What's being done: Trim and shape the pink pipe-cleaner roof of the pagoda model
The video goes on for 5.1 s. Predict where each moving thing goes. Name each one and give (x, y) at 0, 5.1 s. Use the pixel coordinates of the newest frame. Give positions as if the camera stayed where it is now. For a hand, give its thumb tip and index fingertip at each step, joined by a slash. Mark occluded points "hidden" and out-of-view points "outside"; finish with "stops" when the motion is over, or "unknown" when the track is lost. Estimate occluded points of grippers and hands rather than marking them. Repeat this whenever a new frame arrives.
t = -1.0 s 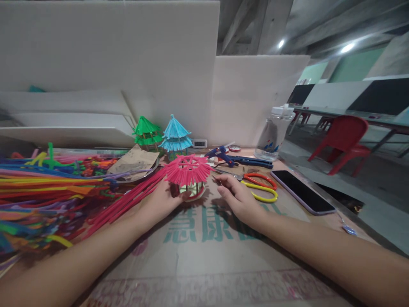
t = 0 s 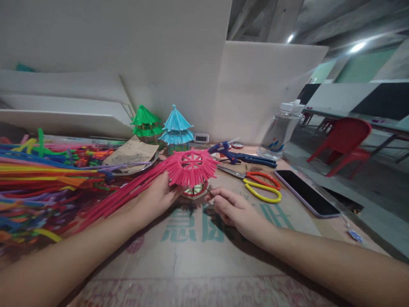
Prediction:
left hand: (188, 183)/(188, 173) (188, 189)/(195, 180)

